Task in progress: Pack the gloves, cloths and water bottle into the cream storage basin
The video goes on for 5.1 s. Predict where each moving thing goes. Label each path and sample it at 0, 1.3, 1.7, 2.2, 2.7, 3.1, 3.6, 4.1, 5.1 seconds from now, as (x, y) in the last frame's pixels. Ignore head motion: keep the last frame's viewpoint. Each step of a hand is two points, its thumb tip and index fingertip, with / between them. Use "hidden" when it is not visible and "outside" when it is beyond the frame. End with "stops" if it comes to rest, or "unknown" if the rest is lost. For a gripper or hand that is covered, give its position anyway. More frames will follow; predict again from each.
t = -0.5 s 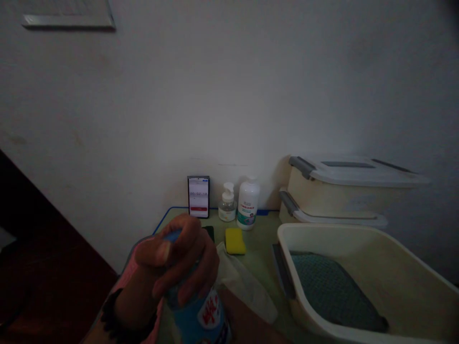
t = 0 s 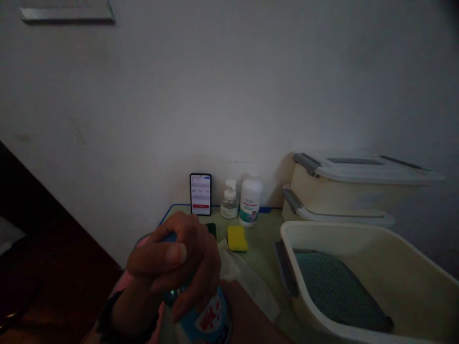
blue plastic bottle with blue cap: (200, 306) (220, 283) (202, 306) (208, 293) (216, 300) (215, 297) (217, 298) (226, 285) (351, 229)
left hand: (185, 257)/(168, 269) (231, 232)/(224, 247) (211, 246)/(204, 254) (218, 232)/(199, 247) (220, 238)/(198, 253) (221, 238)/(199, 253) (221, 238)/(199, 249) (235, 239)/(236, 214) (272, 265)/(286, 241)
right hand: (159, 265)/(165, 251) (202, 325)/(209, 304) outside/(196, 317) (194, 325)/(197, 290) (193, 339)/(203, 303) (190, 328)/(200, 304) (193, 309)/(197, 302) (203, 286)/(211, 263) (340, 214)/(322, 203)

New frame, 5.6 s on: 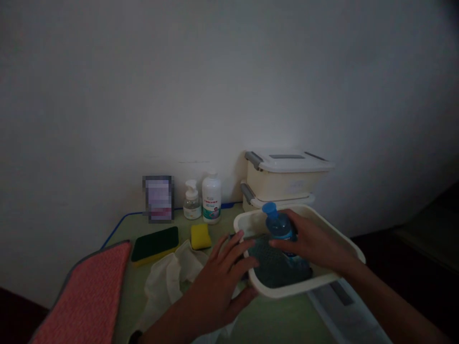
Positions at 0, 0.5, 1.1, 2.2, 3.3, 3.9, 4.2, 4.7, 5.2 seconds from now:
blue plastic bottle with blue cap: (285, 239) (288, 240) (303, 244) (302, 242) (277, 242) stops
left hand: (252, 288)/(259, 267) (239, 277)/(258, 264) (248, 281)/(264, 263) (250, 282)/(267, 266) (246, 281)/(258, 264) (235, 270)/(249, 254) (227, 270)/(235, 247) (169, 253)/(171, 244) (166, 256)/(164, 234)
right hand: (271, 239)/(271, 220) (272, 240)/(276, 226) (287, 241)/(282, 226) (291, 244)/(280, 228) (288, 242)/(282, 231) (287, 237)/(293, 247) (288, 235)/(292, 245) (200, 310)/(205, 319) (187, 306)/(188, 316)

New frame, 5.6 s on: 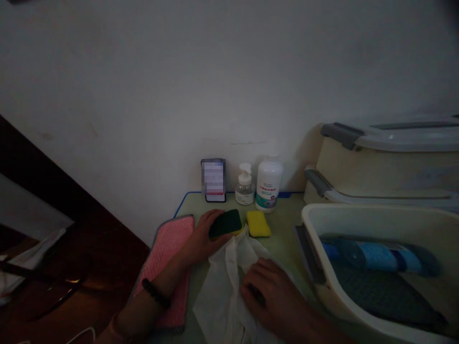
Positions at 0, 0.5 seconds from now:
left hand: (227, 233)/(224, 212) (195, 222)/(189, 224)

